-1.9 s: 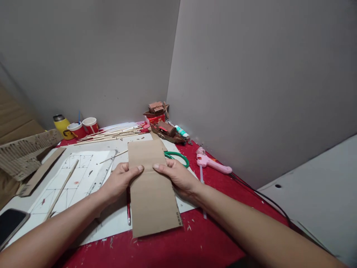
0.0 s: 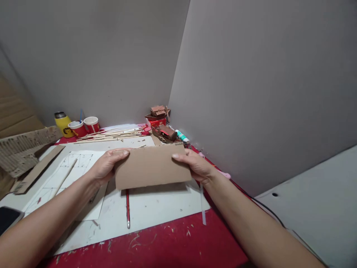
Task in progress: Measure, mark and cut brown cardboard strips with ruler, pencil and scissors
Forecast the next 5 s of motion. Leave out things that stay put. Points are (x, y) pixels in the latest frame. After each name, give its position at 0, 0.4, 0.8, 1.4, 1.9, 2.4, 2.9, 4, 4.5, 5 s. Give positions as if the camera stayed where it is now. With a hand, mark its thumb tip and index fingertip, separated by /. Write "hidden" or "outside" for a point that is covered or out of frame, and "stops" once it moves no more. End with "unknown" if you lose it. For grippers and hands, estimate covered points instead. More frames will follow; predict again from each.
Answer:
brown cardboard rectangle: (152, 166) (152, 152) (135, 152) (130, 147) (117, 139) (122, 139) (113, 133) (113, 132) (116, 134) (117, 135)
green and orange scissors: (175, 160) (175, 160) (175, 160) (175, 160) (166, 160) (165, 159) (169, 151) (160, 168) stops
left hand: (133, 153)/(134, 153) (128, 148)/(131, 148) (144, 162)/(143, 153) (142, 163)/(142, 160) (132, 154)/(129, 148) (132, 155)/(130, 150) (126, 148)/(125, 145) (125, 146)/(124, 135) (126, 146)/(125, 136) (127, 147)/(128, 139)
right hand: (171, 157)/(166, 156) (176, 145)/(173, 144) (159, 167)/(158, 164) (155, 174)/(151, 185) (176, 165)/(176, 165) (178, 173)/(176, 169) (167, 173)/(163, 162) (161, 180)/(162, 181) (161, 180)/(167, 184) (162, 177)/(163, 184)

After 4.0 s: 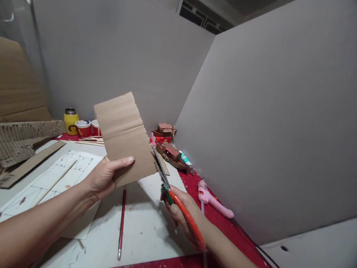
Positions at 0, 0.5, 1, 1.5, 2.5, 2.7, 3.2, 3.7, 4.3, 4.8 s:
brown cardboard rectangle: (126, 140) (128, 142) (129, 144) (131, 145) (136, 151) (137, 153) (137, 153) (141, 158) (137, 167) (138, 165)
green and orange scissors: (168, 191) (169, 192) (168, 189) (168, 189) (169, 187) (170, 188) (170, 188) (175, 181) (181, 186) (170, 189)
left hand: (136, 158)/(135, 146) (137, 159)/(135, 146) (138, 160)/(138, 150) (139, 162)/(138, 149) (143, 168)/(143, 153) (144, 170)/(144, 154) (145, 170)/(143, 154) (145, 171)/(149, 162) (139, 162)/(143, 158) (137, 157)/(142, 156)
right hand: (169, 205)/(164, 205) (168, 204)/(170, 209) (169, 201)/(166, 208) (168, 199)/(165, 207) (168, 194)/(163, 204) (168, 194)/(164, 206) (165, 194)/(162, 205) (170, 188)/(162, 194) (168, 190)/(163, 191) (161, 195)/(161, 203)

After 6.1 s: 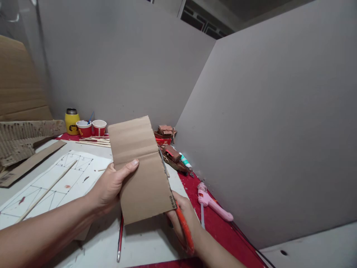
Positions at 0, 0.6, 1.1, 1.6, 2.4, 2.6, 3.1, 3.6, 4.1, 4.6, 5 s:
brown cardboard rectangle: (140, 168) (141, 168) (142, 170) (142, 171) (143, 174) (144, 175) (146, 177) (139, 173) (143, 175) (126, 141) (126, 142)
green and orange scissors: (175, 201) (177, 200) (178, 199) (174, 196) (173, 193) (173, 193) (176, 193) (185, 181) (187, 185) (170, 193) (169, 196)
left hand: (141, 160)/(144, 160) (142, 160)/(144, 160) (143, 161)/(145, 158) (143, 161)/(145, 159) (144, 165)/(146, 161) (146, 165)/(146, 160) (147, 167)/(149, 163) (139, 161)/(140, 160) (149, 180)/(153, 172) (133, 152)/(130, 134) (134, 152)/(129, 132)

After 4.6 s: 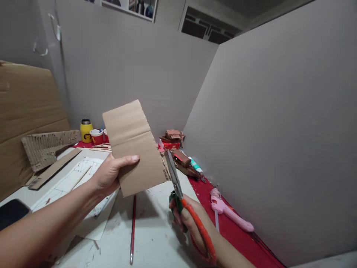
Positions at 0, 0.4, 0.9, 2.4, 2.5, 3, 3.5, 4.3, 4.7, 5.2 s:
brown cardboard rectangle: (135, 147) (135, 148) (138, 151) (140, 154) (140, 155) (141, 155) (132, 144) (132, 145) (133, 146) (136, 149)
left hand: (141, 157)/(138, 140) (142, 157)/(138, 138) (146, 161)/(142, 145) (147, 163)/(144, 146) (147, 163)/(144, 146) (148, 164)/(144, 145) (140, 155)/(136, 137) (142, 155)/(137, 136) (142, 156)/(136, 136) (144, 158)/(139, 139)
right hand: (180, 208)/(171, 211) (174, 213)/(174, 216) (174, 212)/(178, 221) (176, 208)/(177, 216) (174, 209)/(177, 218) (174, 209)/(177, 219) (178, 215)/(173, 217) (173, 216)/(176, 221) (172, 215)/(182, 223) (172, 215)/(179, 221)

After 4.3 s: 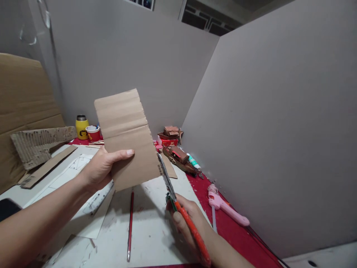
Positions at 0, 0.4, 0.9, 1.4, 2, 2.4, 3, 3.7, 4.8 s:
brown cardboard rectangle: (127, 140) (127, 141) (129, 143) (130, 146) (145, 167) (150, 176) (165, 186) (170, 175) (178, 200)
green and orange scissors: (174, 200) (175, 200) (174, 198) (176, 193) (172, 183) stops
left hand: (136, 150)/(132, 131) (137, 152)/(131, 131) (138, 153)/(134, 134) (138, 155)/(135, 140) (146, 168)/(145, 163) (152, 176)/(152, 173) (144, 169)/(141, 169) (139, 165)/(137, 167) (138, 180)/(137, 180)
right hand: (169, 212)/(172, 217) (168, 211)/(178, 219) (168, 211)/(175, 218) (168, 200)/(174, 212) (173, 189)/(178, 193) (175, 181)/(171, 179) (178, 188)/(170, 184) (175, 184)/(168, 177) (174, 189)/(170, 180)

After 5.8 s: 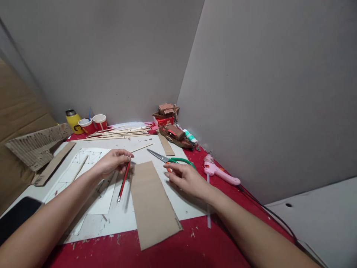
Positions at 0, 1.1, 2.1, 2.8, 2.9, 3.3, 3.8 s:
red pencil: (124, 179) (132, 201) (162, 195) (159, 180) (159, 176) (166, 169) (163, 172)
left hand: (133, 158)/(133, 159) (144, 173)/(145, 168) (154, 170)/(146, 171) (140, 170)/(139, 166) (139, 169)/(138, 166) (123, 157)/(120, 153) (97, 153)/(92, 156)
right hand: (166, 173)/(162, 168) (175, 166)/(171, 155) (151, 191)/(158, 197) (160, 183)/(166, 191) (160, 181)/(166, 189) (170, 170)/(165, 162) (169, 181)/(165, 172)

